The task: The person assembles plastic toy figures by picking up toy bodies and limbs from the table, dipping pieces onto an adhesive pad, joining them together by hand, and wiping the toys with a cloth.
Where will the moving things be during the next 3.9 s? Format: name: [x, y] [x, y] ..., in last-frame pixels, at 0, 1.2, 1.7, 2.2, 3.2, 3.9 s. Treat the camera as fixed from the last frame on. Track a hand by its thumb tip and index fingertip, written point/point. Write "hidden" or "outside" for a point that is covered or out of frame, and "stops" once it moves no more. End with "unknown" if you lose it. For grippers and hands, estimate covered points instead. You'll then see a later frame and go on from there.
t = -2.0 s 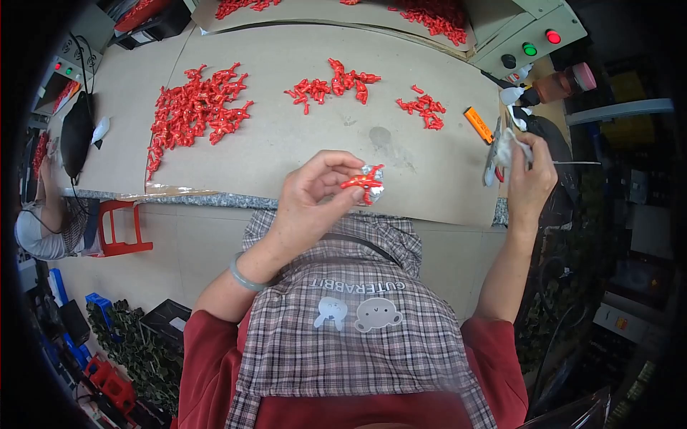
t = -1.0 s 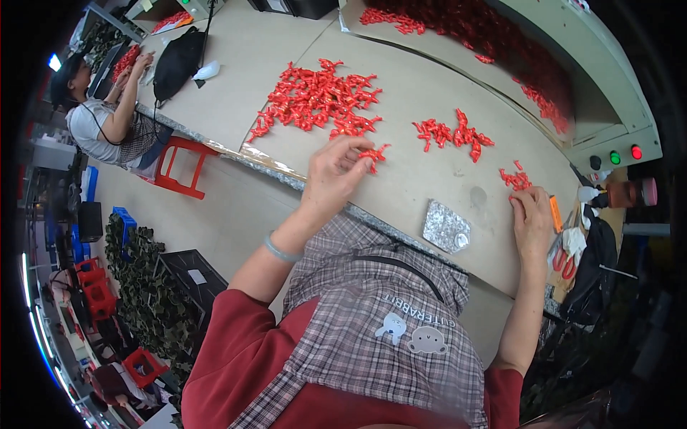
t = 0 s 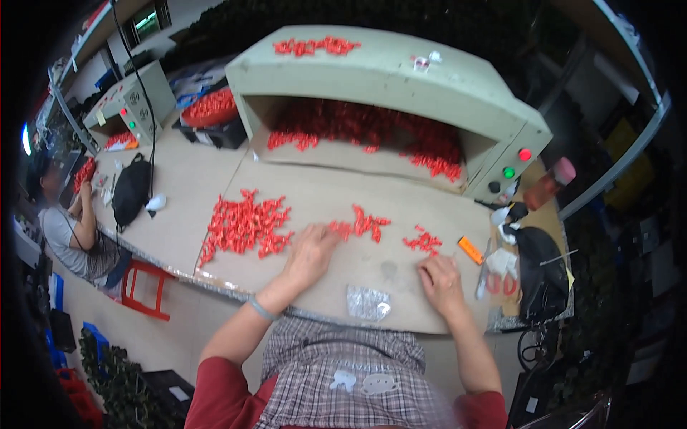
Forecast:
red plastic toy body: [360, 227] [360, 227] [364, 256] [368, 288] [364, 313] hidden
small red toy limb: hidden [427, 272] [422, 277] [404, 299] [394, 309] [395, 309]
left hand: [328, 245]/[335, 237] [347, 218]/[346, 213] [364, 226]/[355, 217] [370, 296]/[375, 285] [362, 318]/[369, 311] unknown
right hand: [425, 270]/[424, 268] [429, 277]/[430, 271] [425, 278]/[423, 274] [408, 301]/[404, 294] [401, 309]/[397, 304] [403, 309]/[398, 303]

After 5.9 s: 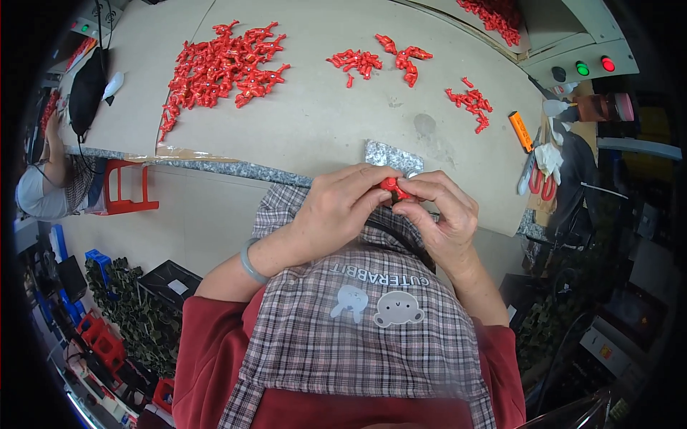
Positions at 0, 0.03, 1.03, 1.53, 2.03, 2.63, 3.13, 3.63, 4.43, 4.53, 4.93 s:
red plastic toy body: [391, 186] [390, 185] [396, 191] [403, 193] [410, 195] [413, 197] [389, 205] [391, 201] [385, 182] [385, 184] [366, 172]
small red toy limb: [404, 194] [403, 193] hidden hidden hidden hidden [396, 213] [399, 210] [397, 188] [398, 189] [380, 174]
left hand: [385, 189]/[396, 172] [384, 188]/[395, 172] [382, 194]/[393, 176] [385, 204]/[396, 183] [391, 208]/[398, 192] [394, 210]/[404, 190] [375, 205]/[389, 188] [382, 201]/[395, 183] [383, 195]/[391, 175] [382, 195]/[391, 174] [363, 186]/[368, 167]
right hand: [396, 199]/[403, 184] [396, 198]/[403, 182] [402, 198]/[404, 191] [404, 200]/[409, 192] [413, 200]/[415, 192] [417, 200]/[417, 193] [387, 216]/[398, 201] [391, 214]/[402, 199] [403, 189]/[395, 182] [401, 191]/[394, 184] [398, 147]/[391, 134]

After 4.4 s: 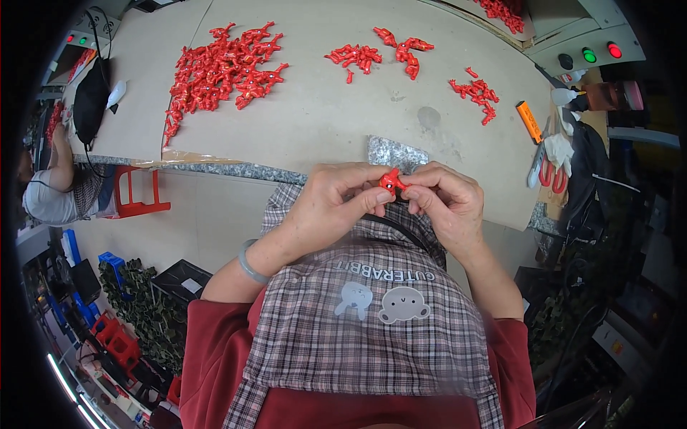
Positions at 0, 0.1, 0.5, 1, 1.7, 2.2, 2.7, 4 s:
red plastic toy body: [390, 181] [390, 183] [370, 171] [348, 156] [377, 174] [392, 203] [381, 195] [392, 193]
small red toy limb: [403, 187] [403, 188] [385, 173] [360, 153] [390, 174] hidden hidden hidden
small red toy limb: [349, 77] [349, 77] [349, 77] [383, 104] [437, 155] [440, 177] [433, 178] [434, 180]
left hand: [388, 194]/[396, 174] [387, 195]/[396, 173] [368, 185]/[372, 166] [350, 173]/[353, 140] [378, 191]/[387, 164] [393, 226]/[401, 190] [394, 223]/[397, 198] [388, 205]/[402, 185]
right hand: [408, 188]/[400, 180] [407, 190]/[399, 183] [403, 145]/[395, 131] [362, 79]/[355, 73] [447, 155]/[434, 145] [443, 177]/[436, 170] [441, 179]/[437, 171] [443, 186]/[439, 177]

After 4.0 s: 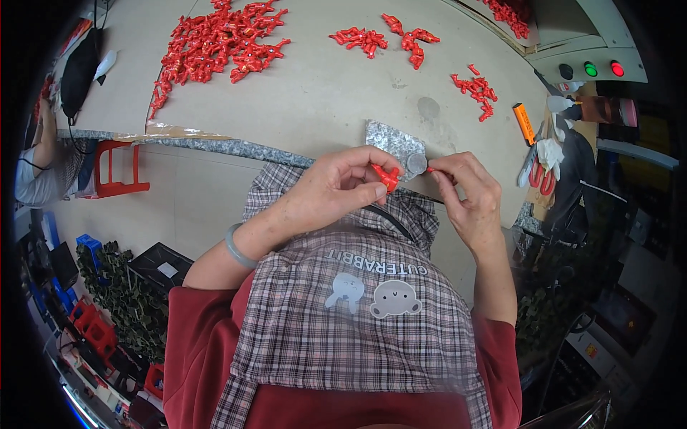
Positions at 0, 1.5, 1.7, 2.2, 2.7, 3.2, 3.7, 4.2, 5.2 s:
red plastic toy body: [388, 178] [395, 180] [394, 183] [394, 184] [394, 184] [395, 184] [394, 184] [393, 177] [405, 174]
small red toy limb: [430, 169] [409, 190] [409, 193] [408, 193] [407, 193] [408, 193] [407, 193] [411, 185] hidden
left hand: [383, 190]/[398, 171] [388, 190]/[399, 167] [388, 192]/[402, 171] [389, 194]/[402, 172] [388, 193]/[400, 172] [390, 193]/[402, 172] [390, 196]/[402, 173] [390, 191]/[397, 164] [401, 197]/[409, 174]
right hand: [438, 176]/[435, 166] [406, 192]/[414, 185] [403, 194]/[414, 187] [403, 195]/[413, 188] [400, 194]/[412, 186] [400, 193]/[413, 186] [402, 199]/[413, 188] [403, 195]/[416, 174] [420, 185]/[426, 179]

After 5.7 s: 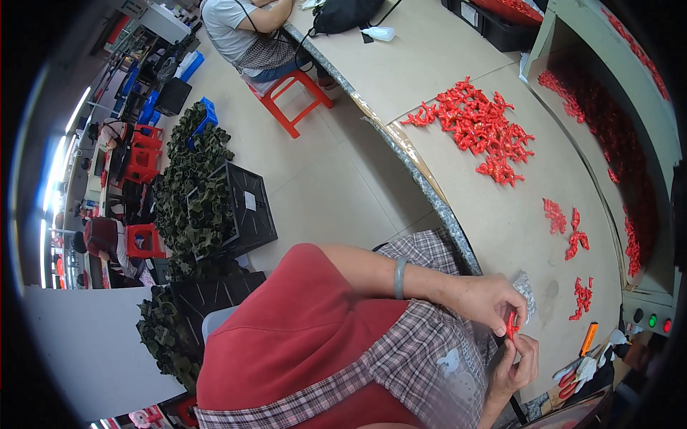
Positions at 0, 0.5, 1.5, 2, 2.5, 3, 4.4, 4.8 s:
white wiping cloth: [586, 369] [586, 369] [586, 369] [586, 369] [586, 366] [537, 352] [512, 341] [510, 341]
red plastic toy body: [511, 326] [510, 325] [498, 314] [505, 308] [510, 306] [516, 310] [524, 303] [524, 306]
small red toy limb: hidden hidden hidden [506, 321] [513, 318] [526, 320] [538, 311] [536, 317]
left hand: [499, 335]/[514, 328] [498, 335]/[513, 327] [488, 325]/[503, 315] [499, 316]/[514, 301] [504, 312]/[515, 299] [509, 319]/[523, 306] [518, 313]/[533, 300] [518, 312]/[534, 299]
right hand: [510, 336]/[517, 336] [510, 335]/[516, 334] [496, 330]/[508, 326] [559, 344]/[570, 338] [587, 368]/[592, 370] [547, 345]/[560, 340] [517, 335]/[535, 322] [520, 335]/[536, 323]

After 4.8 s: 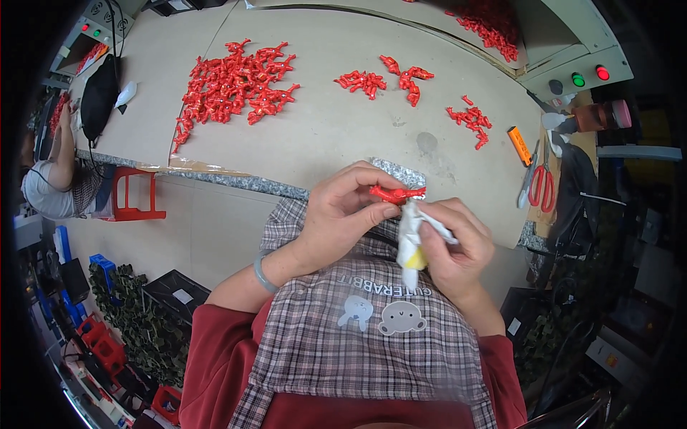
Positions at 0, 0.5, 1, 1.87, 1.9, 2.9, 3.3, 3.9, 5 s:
white wiping cloth: [414, 236] [427, 220] [544, 178] [547, 185] stops
red plastic toy body: [392, 195] [402, 190] [379, 172] [395, 209] [395, 209] [228, 85] hidden hidden hidden
red plastic toy body: [413, 95] [413, 95] [413, 95] [413, 95] [413, 95] [413, 95] [413, 95] [413, 95] [394, 133]
small red toy limb: [480, 145] [480, 145] [480, 145] [480, 145] [480, 145] [480, 145] [480, 145] [478, 146] [455, 175]
left hand: [392, 205]/[395, 180] [391, 194]/[395, 168] [365, 178]/[389, 160] [399, 217]/[396, 211] [398, 216]/[396, 211] [228, 93]/[227, 74] [324, 102]/[333, 82] [389, 86]/[411, 77] [391, 138]/[392, 128]
right hand: [417, 223]/[419, 201] [427, 200]/[426, 184] [552, 168]/[556, 162] [409, 200]/[405, 191] [408, 200]/[405, 192] [469, 178]/[465, 168] [485, 174]/[483, 165] [487, 153]/[484, 141] [456, 179]/[453, 169]

